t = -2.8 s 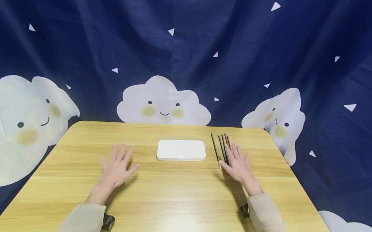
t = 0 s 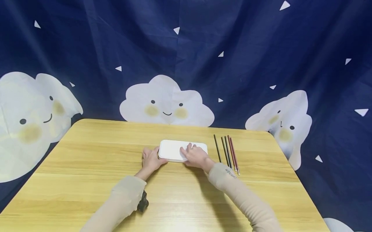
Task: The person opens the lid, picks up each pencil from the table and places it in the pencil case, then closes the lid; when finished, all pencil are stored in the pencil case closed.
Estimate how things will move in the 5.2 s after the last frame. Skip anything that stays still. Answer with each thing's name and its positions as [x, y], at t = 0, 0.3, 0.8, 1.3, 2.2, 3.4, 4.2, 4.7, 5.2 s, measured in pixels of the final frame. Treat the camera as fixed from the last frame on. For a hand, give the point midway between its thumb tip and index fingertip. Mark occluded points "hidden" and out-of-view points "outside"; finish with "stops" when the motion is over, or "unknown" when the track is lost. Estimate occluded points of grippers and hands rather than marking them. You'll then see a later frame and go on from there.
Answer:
white pencil case with hinged lid: [183, 151] [183, 151] [183, 152] [183, 151] [184, 151] [184, 150] [184, 147] [185, 145] [185, 143]
right hand: [182, 156] [182, 156] [180, 154] [181, 155] [180, 152] [185, 140] [187, 134] [194, 132] [201, 132]

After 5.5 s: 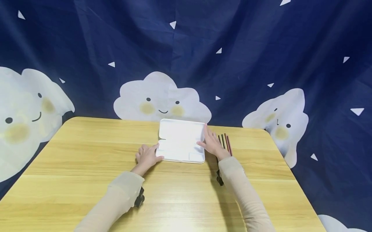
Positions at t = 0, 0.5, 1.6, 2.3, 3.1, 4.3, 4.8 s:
right hand: [200, 133] [199, 136] [196, 140] [198, 139] [203, 140] [229, 145] [233, 150]

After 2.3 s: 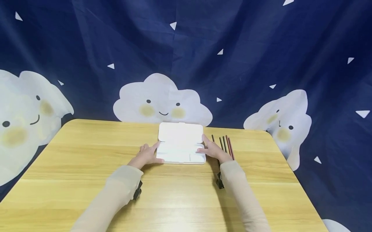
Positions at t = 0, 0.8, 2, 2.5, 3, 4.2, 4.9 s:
red pencil: [232, 151] [232, 151] [232, 151] [235, 159] [237, 158] [217, 141] [195, 146]
right hand: [199, 142] [204, 143] [231, 147] [234, 152] [236, 153] [220, 143] [201, 148]

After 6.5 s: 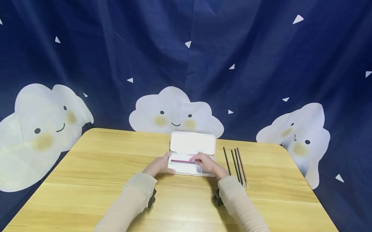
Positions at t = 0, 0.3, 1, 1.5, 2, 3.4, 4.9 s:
right hand: [192, 163] [192, 163] [196, 161] [204, 161] [216, 160] [241, 165] [245, 166]

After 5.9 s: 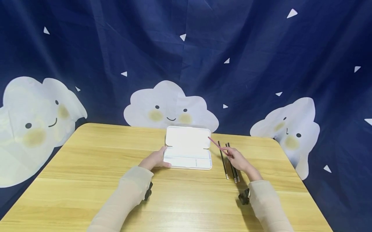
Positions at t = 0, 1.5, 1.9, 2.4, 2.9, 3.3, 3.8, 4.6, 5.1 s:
red pencil: [221, 149] [192, 150] [187, 152] [186, 153] [185, 154] stops
right hand: [223, 153] [196, 153] [190, 155] [187, 154] [187, 155] [187, 155] [188, 155] [199, 153] [214, 153]

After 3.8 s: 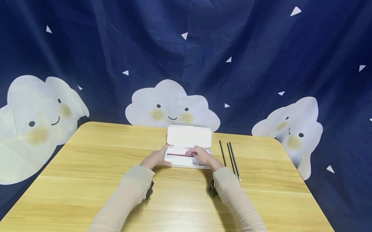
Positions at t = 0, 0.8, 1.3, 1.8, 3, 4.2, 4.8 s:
dark blue pencil: [235, 161] [235, 161] [235, 161] [235, 161] [237, 160] [240, 151] [222, 144]
right hand: [189, 155] [200, 152] [215, 153] [226, 155] [235, 160] [238, 152] [224, 149]

